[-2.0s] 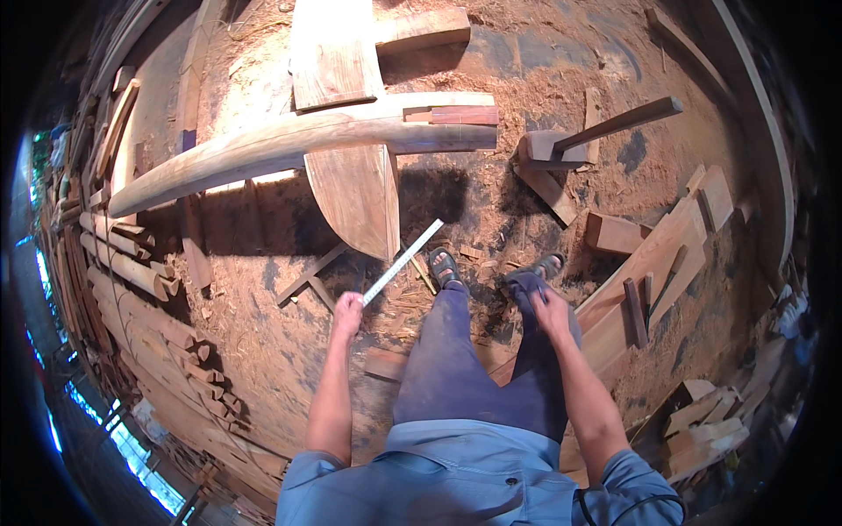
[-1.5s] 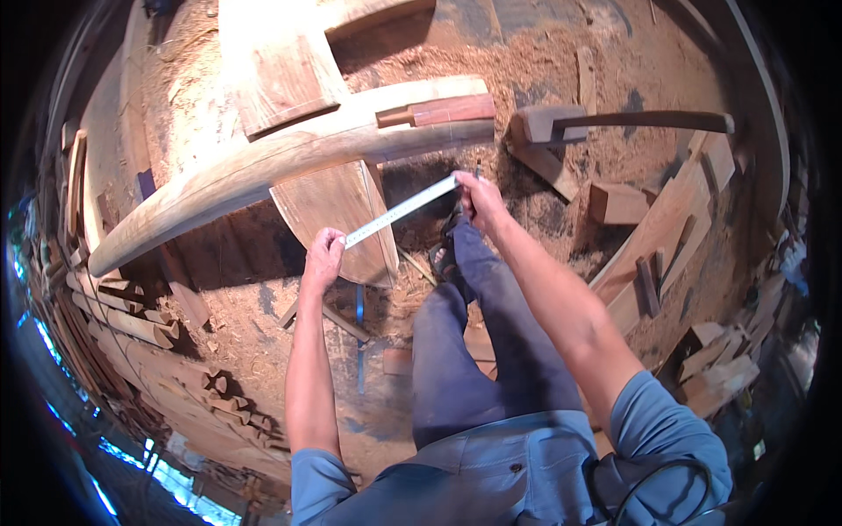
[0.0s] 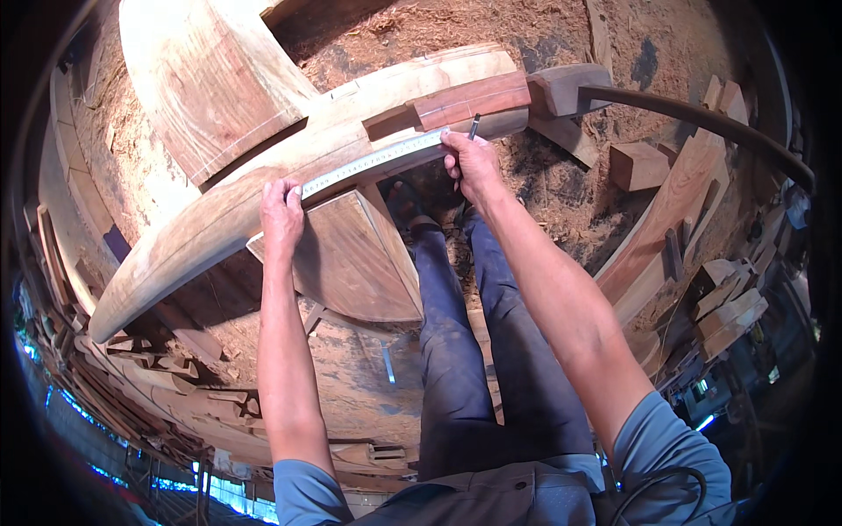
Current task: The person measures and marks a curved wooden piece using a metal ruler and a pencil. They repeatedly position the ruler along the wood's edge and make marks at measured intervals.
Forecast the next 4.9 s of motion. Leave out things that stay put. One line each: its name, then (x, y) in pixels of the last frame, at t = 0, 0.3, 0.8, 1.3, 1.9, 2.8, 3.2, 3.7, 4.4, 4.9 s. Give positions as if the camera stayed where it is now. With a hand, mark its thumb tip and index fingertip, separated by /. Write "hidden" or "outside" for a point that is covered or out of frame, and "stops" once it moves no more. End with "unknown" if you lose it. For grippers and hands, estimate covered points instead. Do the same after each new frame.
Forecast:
metal ruler strip: (366, 163) (367, 156) (367, 155) (369, 156) (372, 154) (361, 142) (360, 141) (362, 142) stops
black pencil: (471, 134) (470, 126) (470, 124) (480, 119) (485, 119) (473, 112) (468, 111) (468, 113) (481, 109) (483, 108)
left hand: (294, 187)/(293, 185) (295, 183)/(294, 182) (294, 182)/(294, 181) (303, 179)/(294, 178) (308, 177)/(299, 179) (290, 170)/(282, 177) (289, 167)/(282, 174) (290, 169)/(282, 175) (300, 164)/(292, 169) (302, 164)/(295, 168)
right hand: (444, 133)/(446, 138) (443, 125)/(444, 130) (444, 124)/(444, 131) (450, 121)/(451, 125) (456, 121)/(457, 125) (444, 112)/(444, 117) (440, 109)/(440, 115) (442, 109)/(442, 116) (453, 108)/(454, 112) (456, 106)/(457, 110)

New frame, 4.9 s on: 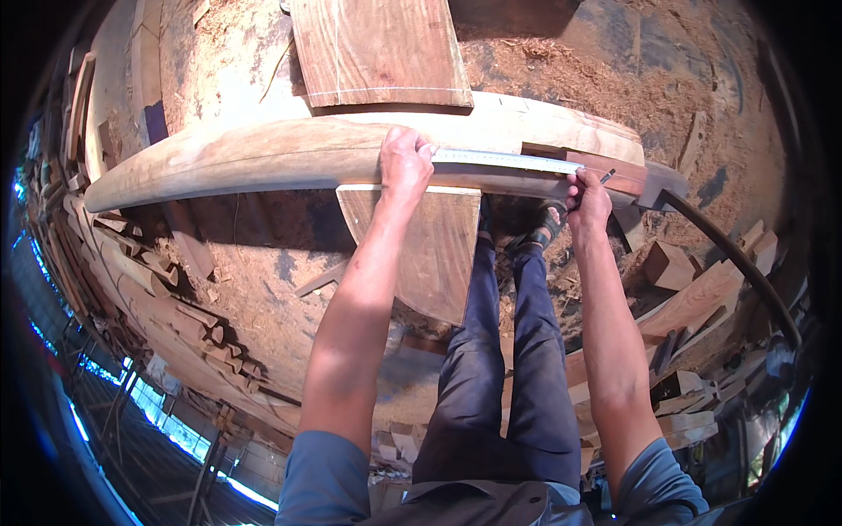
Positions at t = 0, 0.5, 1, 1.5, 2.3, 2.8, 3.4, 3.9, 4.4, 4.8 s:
metal ruler strip: (501, 160) (496, 159) (496, 158) (490, 158) (503, 159) (488, 156) (495, 222) (497, 221) stops
black pencil: (601, 181) (593, 180) (589, 178) (590, 176) (619, 200) (493, 134) (486, 146) (486, 147) (479, 146) (476, 151)
left hand: (432, 146)/(422, 146) (421, 145)/(410, 147) (418, 145)/(407, 147) (414, 146)/(403, 148) (434, 141)/(423, 145) (434, 140)/(428, 143) (446, 225)/(440, 226) (447, 222)/(440, 223) (441, 219)/(435, 221) (436, 220)/(433, 224)
right hand: (581, 168)/(579, 171) (574, 169)/(571, 170) (572, 167)/(567, 169) (571, 166)/(568, 170) (605, 183)/(593, 185) (474, 130)/(474, 132) (465, 146)/(466, 142) (464, 146)/(465, 143) (456, 148)/(459, 144) (455, 151)/(456, 150)

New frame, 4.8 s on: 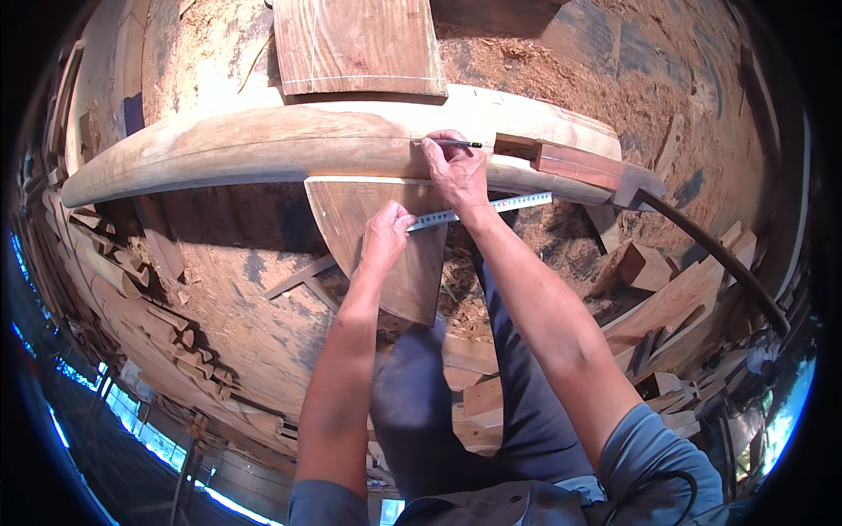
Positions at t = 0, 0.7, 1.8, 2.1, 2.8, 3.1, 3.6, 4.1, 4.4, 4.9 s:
metal ruler strip: (471, 210) (472, 212) (463, 200) (468, 172) (447, 196) (464, 188) (486, 193) (504, 200) stops
black pencil: (449, 142) (436, 147) (530, 232) (538, 196) (526, 214) (540, 210) (558, 211) (574, 220) (574, 216) (574, 212)
left hand: (407, 216)/(403, 219) (400, 219)/(394, 224) (385, 177)/(380, 182) (387, 159)/(379, 163) (374, 186)/(365, 181) (395, 179)/(390, 171) (419, 183)/(413, 182) (441, 189)/(431, 184) stops
right hand: (427, 142)/(428, 141) (419, 147)/(420, 147) (514, 207)/(521, 214) (516, 177)/(521, 188) (504, 203)/(504, 207) (516, 196)/(518, 199) (539, 199)/(539, 201) (556, 206)/(556, 210) stops

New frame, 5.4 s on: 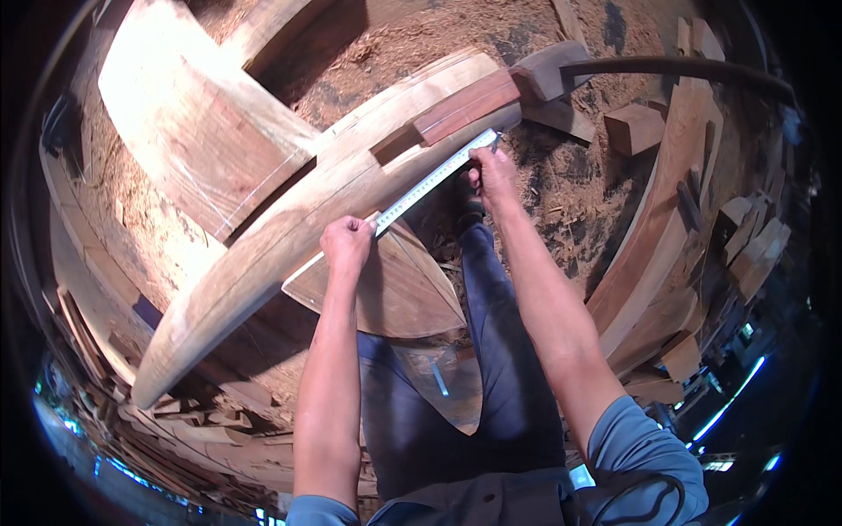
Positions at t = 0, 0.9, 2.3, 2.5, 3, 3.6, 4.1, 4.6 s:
metal ruler strip: (429, 183) (423, 184) (420, 170) (422, 175) (420, 171) (418, 173) (393, 186) (385, 192)
black pencil: (495, 147) (501, 132) (508, 118) (509, 119) (505, 117) (502, 118) (475, 131) (467, 133)
left hand: (371, 223)/(363, 231) (366, 226)/(359, 234) (362, 204)/(356, 207) (363, 206)/(357, 208) (361, 205)/(351, 204) (365, 207)/(354, 209) (335, 223)/(325, 228) (328, 228)/(318, 232)
right hand: (473, 148)/(477, 153) (481, 135)/(480, 139) (492, 124)/(494, 126) (493, 126)/(495, 127) (490, 126)/(491, 127) (487, 128)/(489, 131) (459, 141)/(457, 145) (451, 145)/(450, 149)

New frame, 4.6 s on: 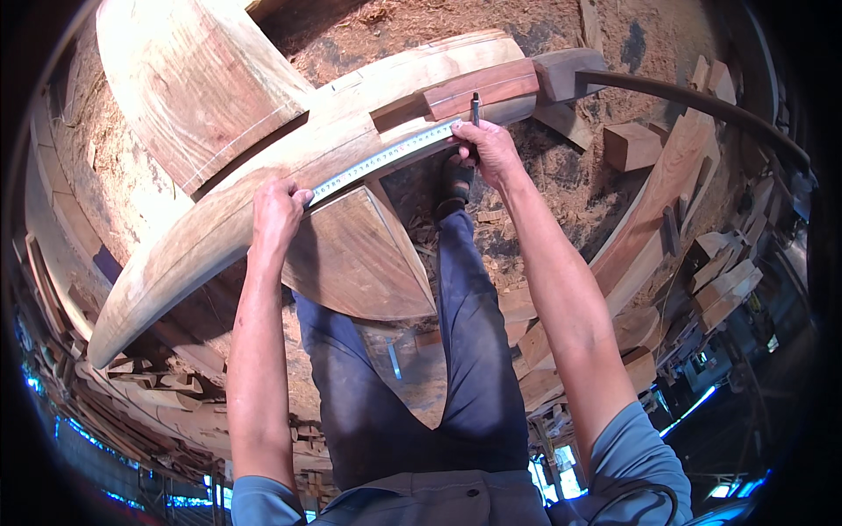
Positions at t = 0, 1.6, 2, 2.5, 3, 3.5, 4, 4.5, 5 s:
black pencil: (475, 116) (470, 115) (473, 109) (484, 109) (488, 107) (396, 127) (344, 143) (345, 150) (345, 151)
left hand: (308, 192)/(296, 195) (304, 198)/(292, 203) (308, 193)/(296, 196) (312, 180)/(299, 182) (313, 178)/(304, 181) (319, 173)/(306, 177) stops
right hand: (456, 125)/(453, 129) (450, 122)/(447, 129) (453, 117)/(451, 123) (465, 113)/(463, 116) (470, 111)/(468, 116) (378, 120)/(371, 149) (323, 160)/(327, 157) (325, 165)/(327, 163) (326, 167)/(328, 164)

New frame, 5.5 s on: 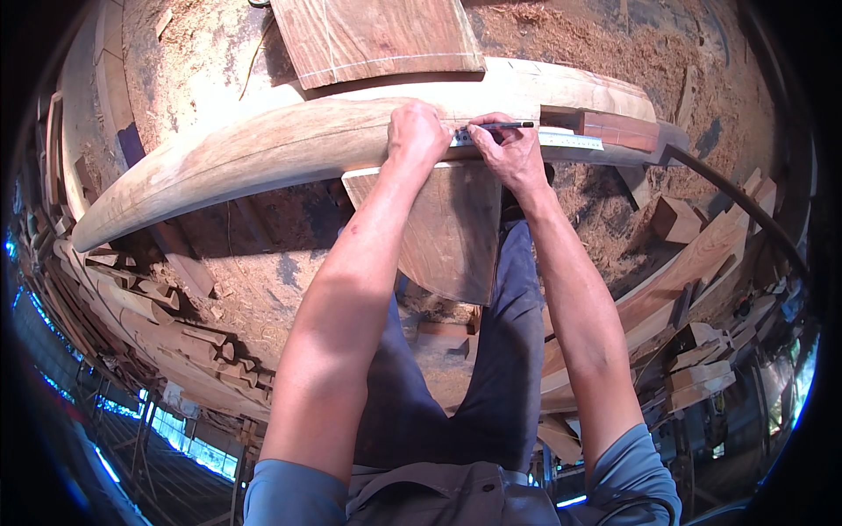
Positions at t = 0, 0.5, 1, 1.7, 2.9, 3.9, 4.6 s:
metal ruler strip: (521, 138) (520, 138) (514, 138) (514, 138) (501, 165) (500, 171) (502, 160)
black pencil: (497, 126) (497, 126) (554, 270) (522, 321) (514, 238) (572, 247) (520, 189)
left hand: (449, 129)/(433, 128) (451, 129)/(434, 130) (447, 132)/(431, 131) (442, 131)/(424, 132) (503, 222)/(514, 208) (505, 209)/(504, 212) (510, 208)/(511, 209)
right hand: (473, 128)/(472, 127) (472, 127)/(471, 126) (543, 255)/(541, 247) (518, 318)/(525, 304) (506, 226)/(506, 217) (563, 224)/(558, 207) (513, 178)/(519, 150)

